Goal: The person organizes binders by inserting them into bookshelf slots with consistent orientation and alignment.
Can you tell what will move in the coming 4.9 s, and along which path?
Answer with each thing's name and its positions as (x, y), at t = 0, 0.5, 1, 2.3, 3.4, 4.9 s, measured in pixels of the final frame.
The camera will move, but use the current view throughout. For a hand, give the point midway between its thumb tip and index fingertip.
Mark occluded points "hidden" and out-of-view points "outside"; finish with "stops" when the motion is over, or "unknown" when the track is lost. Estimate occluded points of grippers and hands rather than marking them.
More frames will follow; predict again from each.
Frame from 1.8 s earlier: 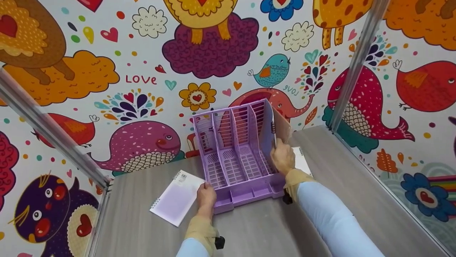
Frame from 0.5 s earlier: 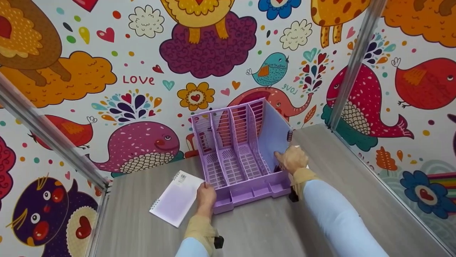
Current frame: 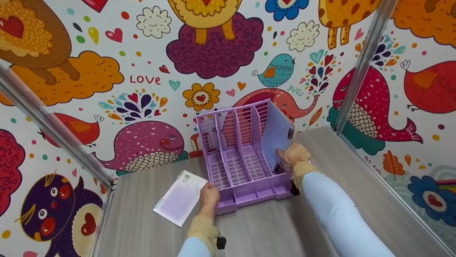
left hand: (213, 188) (213, 188) (212, 187) (200, 192) (181, 211) (166, 209)
right hand: (284, 154) (282, 157) (285, 164) (258, 180) (211, 195) (197, 215)

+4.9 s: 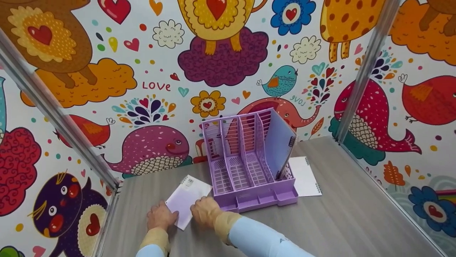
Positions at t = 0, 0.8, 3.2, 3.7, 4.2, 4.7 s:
lavender and white spiral notebook: (187, 201) (187, 201) (186, 212) (187, 220) (185, 218) (184, 208)
left hand: (170, 212) (173, 211) (176, 224) (179, 221) (176, 219) (170, 212)
right hand: (200, 219) (194, 232) (194, 228) (186, 207) (190, 203) (191, 205)

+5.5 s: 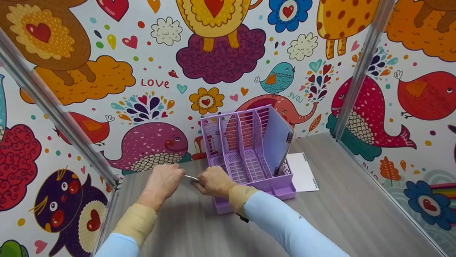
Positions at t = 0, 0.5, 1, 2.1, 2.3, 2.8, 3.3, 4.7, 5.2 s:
lavender and white spiral notebook: (188, 181) (197, 175) (206, 158) (231, 146) (238, 141) (255, 139) (263, 140) (260, 136) (258, 137)
left hand: (178, 180) (190, 173) (200, 155) (215, 186) (217, 188) stops
right hand: (198, 188) (206, 188) (223, 177) (242, 165) (245, 161) (259, 163) (266, 164) (264, 155) (264, 165)

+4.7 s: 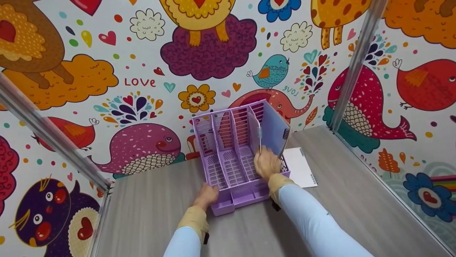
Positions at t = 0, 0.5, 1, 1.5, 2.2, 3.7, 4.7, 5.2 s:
lavender and white spiral notebook: (254, 133) (253, 135) (254, 137) (254, 138) (245, 149) stops
left hand: (211, 189) (211, 190) (211, 190) (210, 189) (211, 189) (257, 178) (287, 197) (289, 199)
right hand: (259, 153) (260, 162) (260, 162) (260, 164) (261, 167) (303, 150) (309, 173) (306, 175)

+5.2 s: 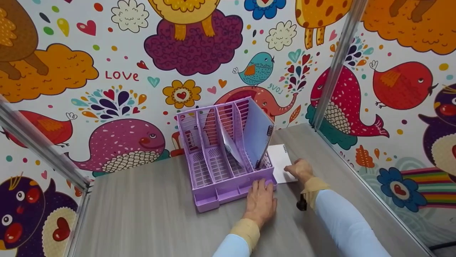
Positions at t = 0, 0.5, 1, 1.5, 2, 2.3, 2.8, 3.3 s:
white spiral notebook: (281, 164) (280, 164) (280, 160) (282, 159) (280, 156) (283, 157) (288, 153) (283, 153)
left hand: (272, 194) (275, 197) (277, 199) (277, 198) (277, 198) (276, 196) (277, 191) (281, 172)
right hand: (289, 170) (289, 169) (291, 165) (295, 163) (288, 161) (289, 162) (293, 160) (290, 168)

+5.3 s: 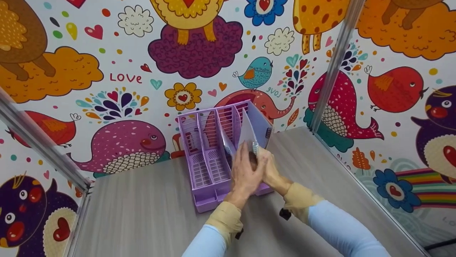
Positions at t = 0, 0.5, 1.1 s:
left hand: (253, 152) (197, 179) (195, 184)

